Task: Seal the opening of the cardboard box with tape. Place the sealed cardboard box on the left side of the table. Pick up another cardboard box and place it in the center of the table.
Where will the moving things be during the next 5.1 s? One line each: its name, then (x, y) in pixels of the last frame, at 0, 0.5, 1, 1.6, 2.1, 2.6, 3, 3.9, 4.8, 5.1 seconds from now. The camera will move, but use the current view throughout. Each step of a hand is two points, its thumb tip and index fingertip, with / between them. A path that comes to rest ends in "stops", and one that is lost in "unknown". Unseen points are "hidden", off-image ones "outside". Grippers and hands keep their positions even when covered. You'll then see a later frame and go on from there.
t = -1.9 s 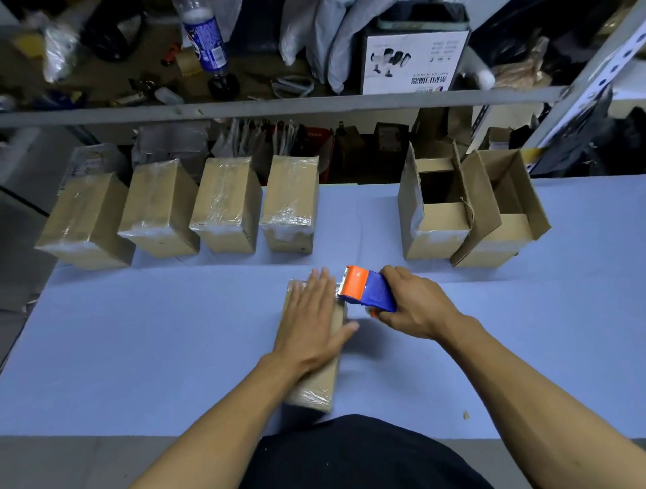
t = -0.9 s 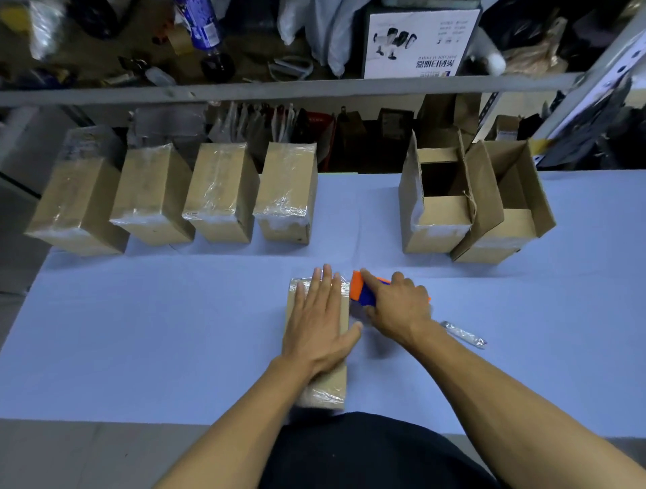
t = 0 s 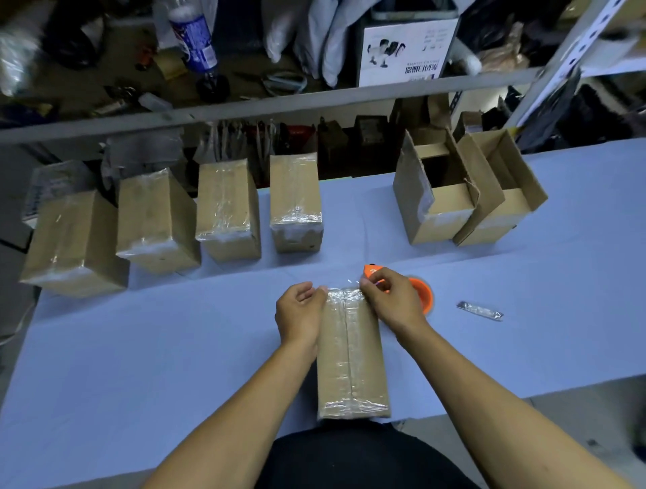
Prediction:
small brown cardboard box: (351, 351) (344, 303) (341, 296) (342, 294) (342, 326) (385, 281) (375, 195) (350, 195) stops
small brown cardboard box: (434, 192) (434, 192) (434, 192) (434, 192) (434, 192) (434, 192) (434, 192) (434, 192) (428, 196) (422, 207)
left hand: (324, 286)/(314, 284) (317, 249)/(315, 258) (331, 257)/(309, 248) (305, 238)/(313, 242) (330, 315)/(321, 288) (370, 269)/(370, 247) (358, 181)/(361, 173) (342, 181)/(329, 167) (433, 200)/(437, 177) (424, 182)/(422, 180)
right hand: (362, 280)/(367, 289) (362, 245)/(364, 257) (351, 255)/(358, 242) (352, 253)/(360, 232) (346, 301)/(345, 296) (396, 259)/(385, 252) (392, 183)/(380, 176) (368, 183)/(379, 168) (470, 210)/(462, 194) (469, 188)/(459, 183)

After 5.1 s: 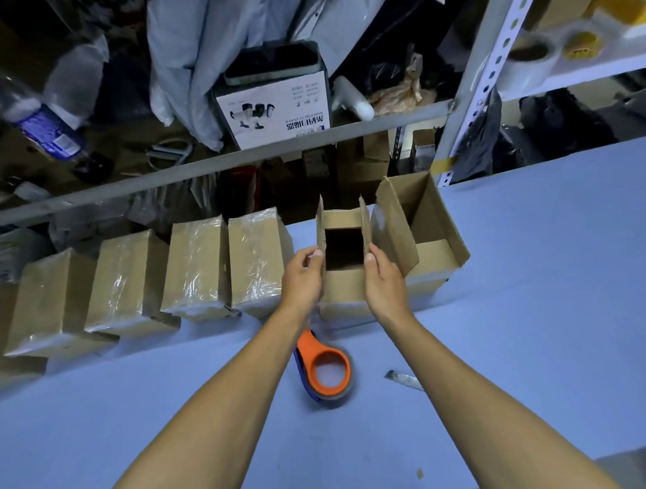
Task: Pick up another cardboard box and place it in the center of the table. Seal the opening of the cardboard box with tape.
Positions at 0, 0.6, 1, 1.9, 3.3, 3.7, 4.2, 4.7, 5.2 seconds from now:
small brown cardboard box: (344, 262) (341, 253) (344, 238) (189, 465) (186, 431) (172, 436) outside stops
orange and blue tape dispenser: (322, 367) (322, 367) (322, 367) (322, 367) (317, 355) (268, 324) (153, 407) (145, 404) (173, 396)
left hand: (318, 251)/(320, 246) (344, 258)/(328, 248) (350, 255)/(337, 235) (194, 479)/(198, 437) (209, 440)/(200, 389) (201, 439)/(195, 398) (141, 410)/(150, 395) (115, 386)/(138, 386) (133, 395)/(140, 403)
right hand: (368, 255)/(366, 244) (343, 254)/(356, 238) (346, 245)/(360, 220) (197, 478)/(228, 429) (305, 380)/(301, 347) (255, 367)/(273, 326) (132, 448)/(140, 403) (118, 455)/(138, 393) (159, 431)/(165, 395)

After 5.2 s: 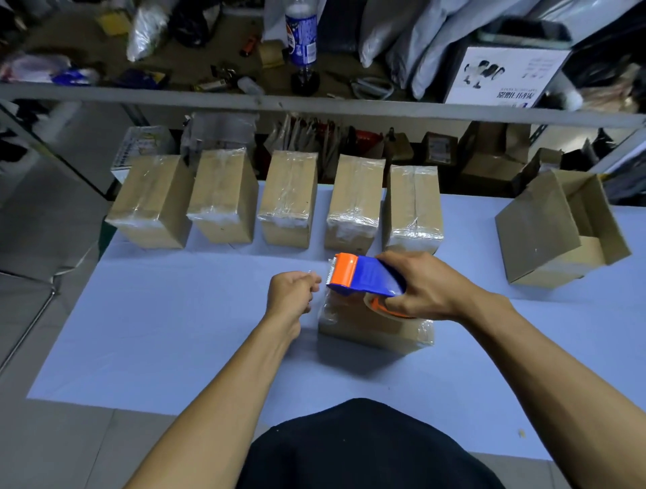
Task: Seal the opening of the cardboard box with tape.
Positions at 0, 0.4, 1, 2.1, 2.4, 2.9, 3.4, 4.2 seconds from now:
small brown cardboard box: (373, 323) (373, 323) (373, 323) (416, 318) (417, 319) (424, 316) (436, 314) (421, 310)
orange and blue tape dispenser: (367, 280) (377, 284) (373, 281) (487, 334) (485, 332) (520, 347) (537, 359) (485, 343)
left hand: (313, 275)/(320, 282) (312, 283)/(319, 292) (311, 284)/(303, 289) (365, 325)/(350, 274) (409, 356)/(403, 289) (419, 347)/(412, 294) (445, 338)/(433, 291) (445, 317)/(438, 294)
right hand: (372, 298)/(375, 273) (384, 305)/(385, 279) (381, 300)/(376, 265) (471, 350)/(465, 307) (468, 347)/(461, 300) (495, 360)/(492, 321) (510, 376)/(510, 327) (460, 344)/(462, 325)

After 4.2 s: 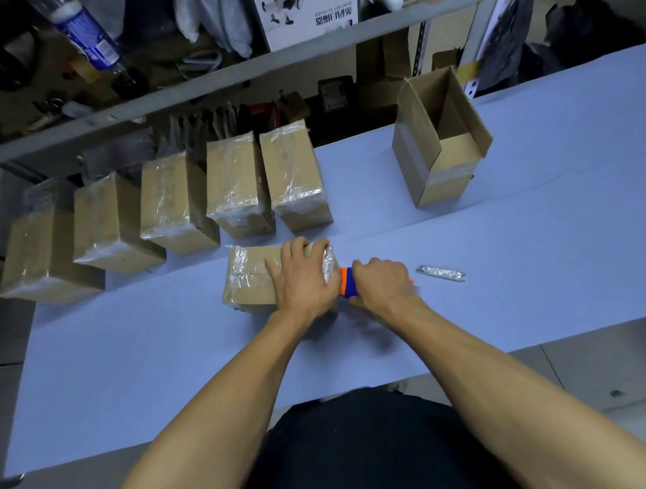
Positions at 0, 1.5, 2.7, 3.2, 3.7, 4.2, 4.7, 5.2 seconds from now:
small brown cardboard box: (280, 276) (285, 331) (285, 331) (291, 322) (269, 323) (274, 325) (273, 331) (266, 329)
orange and blue tape dispenser: (361, 282) (316, 255) (358, 272) (368, 279) (344, 276) (368, 288) (354, 280) (367, 286)
left hand: (335, 268)/(325, 248) (292, 239)/(297, 238) (268, 251)/(269, 254) (299, 253)/(297, 264) (322, 303)/(316, 247) (321, 300)/(321, 251) (325, 300)/(314, 253) (274, 274)/(265, 256)
right hand: (358, 288)/(359, 269) (317, 277)/(324, 231) (364, 294)/(371, 265) (371, 303)/(380, 280) (348, 296)/(368, 282) (369, 302)/(376, 255) (347, 293)/(358, 266) (367, 297)/(366, 274)

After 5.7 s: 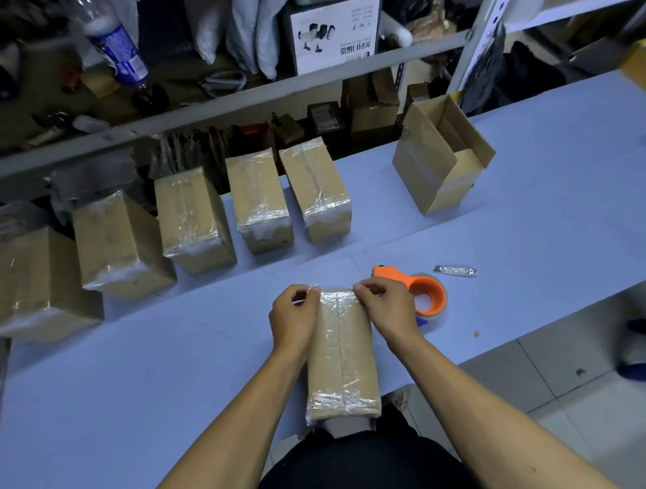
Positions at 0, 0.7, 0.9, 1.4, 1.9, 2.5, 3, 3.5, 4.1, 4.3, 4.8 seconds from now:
small brown cardboard box: (341, 353) (295, 283) (296, 285) (298, 284) (300, 284) (309, 317) (275, 317) (276, 310) (317, 329) (326, 330) (324, 329)
orange and blue tape dispenser: (412, 292) (412, 292) (412, 292) (412, 292) (412, 292) (412, 292) (412, 292) (412, 292) (406, 286) (408, 282) (338, 242)
left hand: (313, 286)/(316, 295) (270, 280)/(263, 277) (277, 283)/(263, 271) (294, 279)/(267, 261) (297, 285)/(275, 262) (280, 274)/(257, 258) (239, 310)/(228, 324) (278, 324)/(272, 303) (329, 322)/(315, 286) (337, 324)/(320, 287) (315, 308)/(307, 285)
right hand: (356, 287)/(353, 290) (329, 256)/(328, 268) (333, 264)/(331, 274) (316, 273)/(315, 256) (300, 296)/(317, 263) (311, 261)/(312, 257) (318, 302)/(329, 290) (319, 298)/(310, 275) (406, 308)/(406, 281) (409, 306)/(396, 271) (345, 262)/(352, 237)

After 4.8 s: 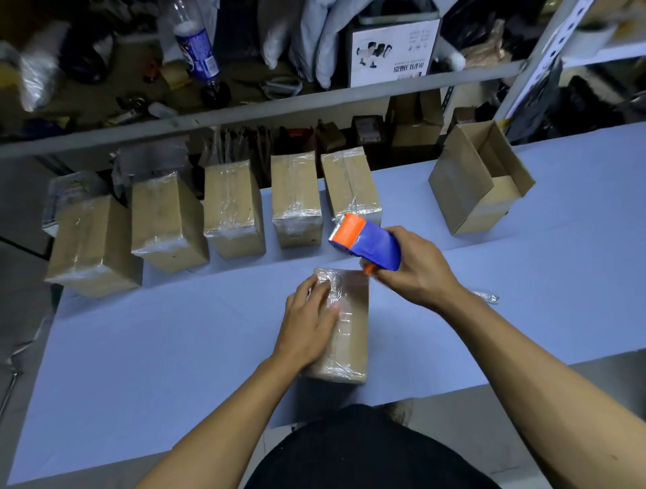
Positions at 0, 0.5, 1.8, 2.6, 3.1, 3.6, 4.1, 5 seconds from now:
orange and blue tape dispenser: (366, 243) (345, 235) (395, 264) (389, 267) (409, 276) (408, 274) (400, 268) (393, 308)
left hand: (334, 303)/(330, 281) (309, 218)/(312, 227) (310, 263)/(317, 266) (337, 281)/(333, 271) (365, 312)/(347, 259) (370, 311)/(355, 263) (366, 291)/(350, 262) (318, 257)/(315, 274)
right hand: (369, 264)/(379, 242) (351, 259)/(353, 222) (396, 284)/(401, 263) (391, 285)/(405, 267) (410, 295)/(410, 249) (402, 285)/(399, 244) (395, 289)/(395, 250) (364, 261)/(369, 277)

